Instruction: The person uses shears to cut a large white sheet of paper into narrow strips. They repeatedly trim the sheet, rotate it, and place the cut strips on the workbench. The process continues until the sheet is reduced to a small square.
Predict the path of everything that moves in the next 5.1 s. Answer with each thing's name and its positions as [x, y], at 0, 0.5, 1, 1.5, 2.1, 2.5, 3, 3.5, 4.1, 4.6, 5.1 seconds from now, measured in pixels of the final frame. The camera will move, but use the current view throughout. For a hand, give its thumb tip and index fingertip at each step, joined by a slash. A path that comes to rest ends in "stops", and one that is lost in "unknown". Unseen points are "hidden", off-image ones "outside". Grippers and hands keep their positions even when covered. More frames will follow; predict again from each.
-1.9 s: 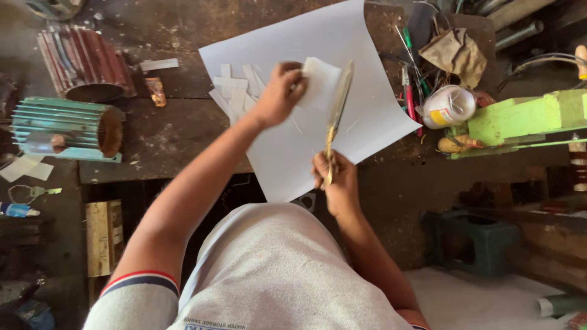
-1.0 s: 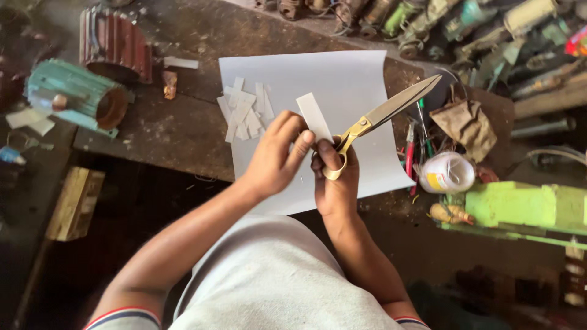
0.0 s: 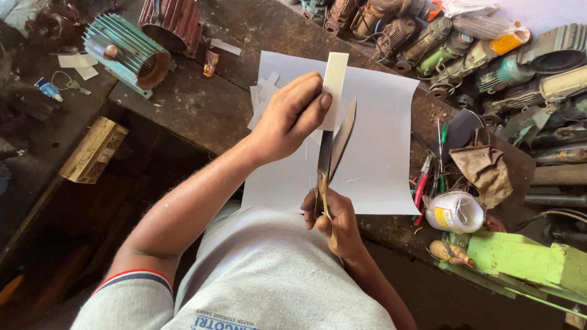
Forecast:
large brass-handled shears: [325, 170] [323, 169] [323, 168] [331, 158] [337, 160] [390, 145] [352, 141] [387, 192] [375, 200] [361, 152] [347, 128]
small white paper square: hidden hidden hidden hidden hidden [349, 132] [349, 132] [349, 132] [344, 125] [321, 149] [310, 100]
cream paper template strip: [334, 90] [333, 90] [333, 90] [339, 105] [348, 120] [348, 146] [331, 149] [354, 192] [346, 199] [332, 157] [300, 105]
narrow white paper strip: [335, 90] [334, 90] [334, 90] [340, 105] [349, 120] [348, 144] [311, 143] [299, 94] hidden hidden hidden
left hand: [327, 98]/[312, 106] [326, 99]/[309, 107] [327, 98]/[312, 106] [333, 113]/[320, 118] [343, 127]/[325, 134] [342, 164]/[326, 166] [316, 157]/[304, 139] [302, 111]/[296, 95] [336, 125]/[339, 116] [316, 146]/[315, 141] [295, 106]/[296, 107]
right hand: [326, 224]/[305, 211] [320, 221]/[305, 210] [313, 215]/[310, 216] [323, 206]/[312, 205] [320, 199]/[317, 204] [350, 175]/[353, 162] [321, 164]/[324, 163] [348, 199]/[354, 198] [342, 205]/[345, 205] [326, 166]/[332, 168] [311, 145]/[322, 142]

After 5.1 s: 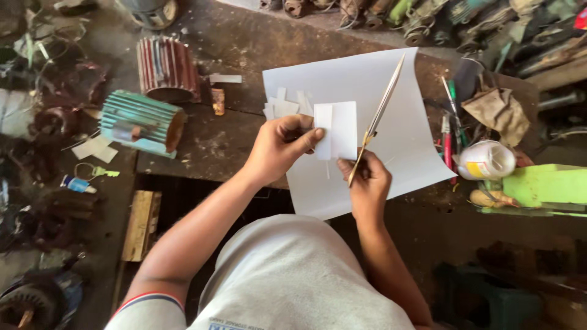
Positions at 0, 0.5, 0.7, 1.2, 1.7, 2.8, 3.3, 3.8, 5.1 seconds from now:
large brass-handled shears: [370, 134] [379, 131] [375, 133] [374, 136] [376, 134] [330, 179] [318, 173] [319, 174] [361, 169]
small white paper square: [338, 130] [351, 138] [348, 140] [347, 143] [348, 140] [337, 99] [334, 101] [334, 100] [344, 122]
cream paper template strip: [323, 131] [335, 137] [335, 139] [334, 141] [333, 138] [324, 95] [319, 95] [320, 95] [330, 116]
left hand: [320, 134]/[319, 133] [330, 137]/[331, 131] [328, 128]/[327, 128] [327, 129]/[328, 132] [329, 141]/[319, 145] [317, 99]/[314, 98] [313, 99]/[302, 110] [314, 99]/[304, 111] [327, 124]/[318, 129]
right hand: [341, 161]/[350, 154] [338, 162]/[340, 162] [336, 164]/[339, 164] [335, 164]/[339, 165] [334, 163]/[339, 161] [335, 225]/[314, 211] [315, 220]/[307, 211] [308, 213]/[307, 210] [339, 199]/[339, 199]

